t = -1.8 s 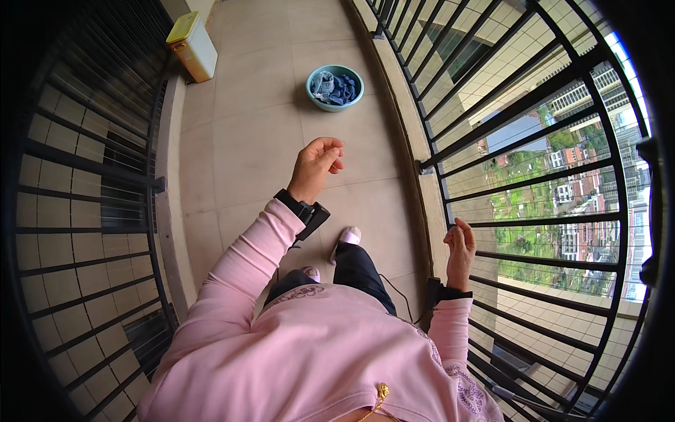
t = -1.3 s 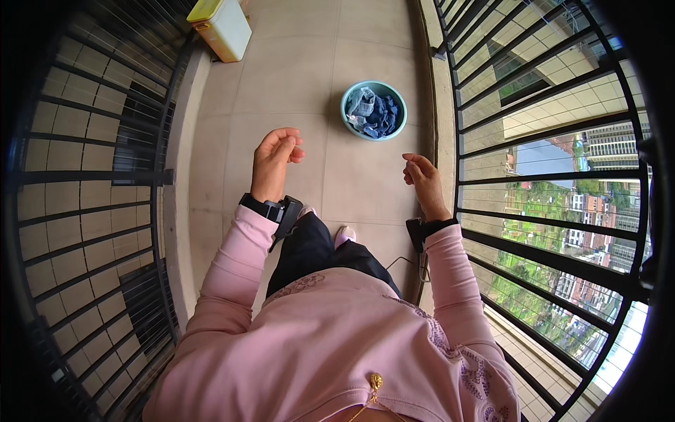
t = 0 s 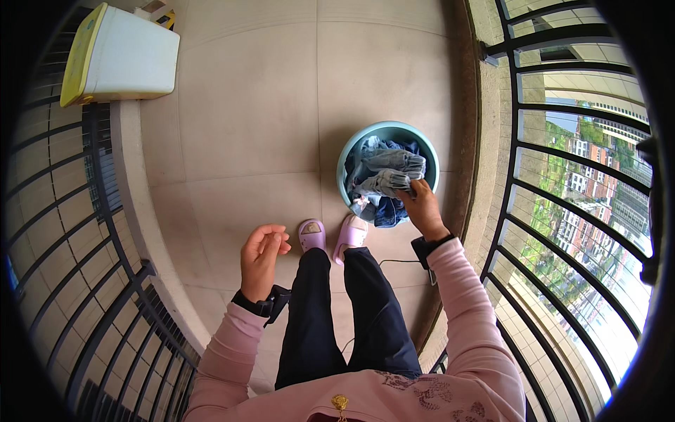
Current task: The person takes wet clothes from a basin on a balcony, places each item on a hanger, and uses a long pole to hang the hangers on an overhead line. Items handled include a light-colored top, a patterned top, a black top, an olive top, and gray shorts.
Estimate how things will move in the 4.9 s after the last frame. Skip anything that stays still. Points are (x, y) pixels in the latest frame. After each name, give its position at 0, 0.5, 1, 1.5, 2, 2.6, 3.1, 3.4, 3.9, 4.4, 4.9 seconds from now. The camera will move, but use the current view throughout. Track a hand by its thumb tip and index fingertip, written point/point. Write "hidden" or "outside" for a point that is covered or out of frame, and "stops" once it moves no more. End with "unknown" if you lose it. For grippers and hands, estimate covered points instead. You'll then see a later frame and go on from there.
light gray-blue denim shorts: (388, 172) (497, 288) hidden hidden hidden hidden hidden hidden hidden hidden hidden
left hand: (277, 234)/(283, 230) (388, 360)/(401, 333) unknown
right hand: (401, 194)/(407, 188) (520, 320)/(539, 310) unknown

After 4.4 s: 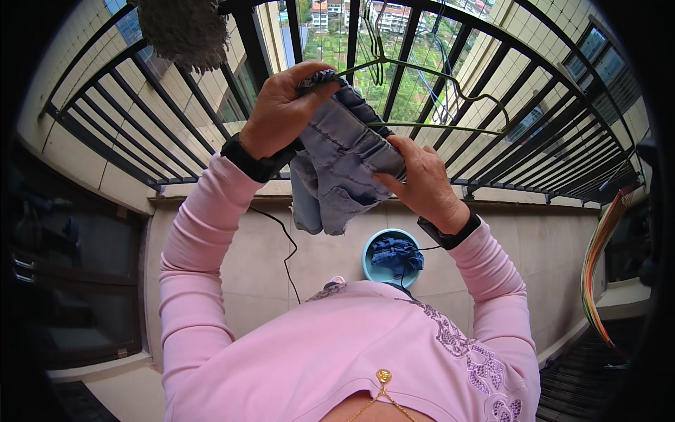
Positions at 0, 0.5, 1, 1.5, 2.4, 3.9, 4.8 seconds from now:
light gray-blue denim shorts: (340, 158) (416, 174) (541, 266) (579, 308) (617, 274) (624, 186) (630, 177)
green wire hanger: (395, 90) (443, 110) (575, 242) (604, 295) (632, 267) (631, 176) (640, 165)
long metal clothes pole with forked tip: hidden (647, 154) (647, 154) (647, 154) (647, 154) (634, 166) (635, 177)
left hand: (333, 90)/(338, 75) (382, 124)/(381, 107) (537, 239)/(526, 226) (586, 282)/(582, 271) (619, 242)/(617, 242) (623, 175)/(623, 173) (632, 163)/(632, 158)
right hand: (384, 173)/(392, 144) (488, 172)/(503, 160) (572, 264)/(582, 261) (592, 315)/(597, 316) (625, 300)/(626, 296) (625, 179)/(627, 179) (617, 200)/(616, 197)

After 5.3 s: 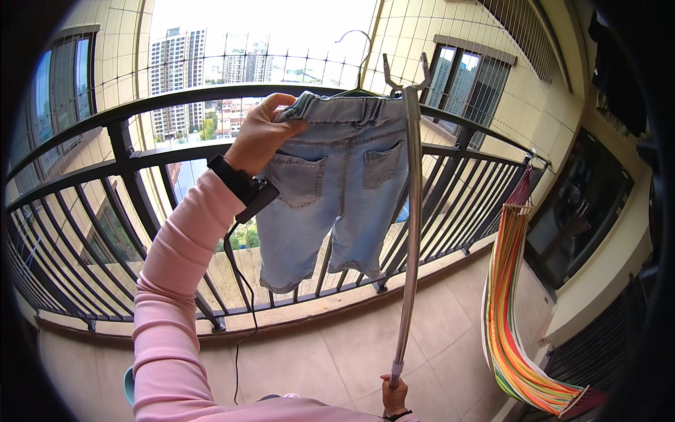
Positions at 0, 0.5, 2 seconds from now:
light gray-blue denim shorts: (332, 185) (323, 291) hidden
green wire hanger: (358, 92) (387, 117) hidden
long metal clothes pole with forked tip: (412, 227) (403, 299) hidden
left hand: (305, 125)/(302, 104) (263, 195)/(255, 148) unknown
right hand: (385, 381)/(383, 378) outside unknown

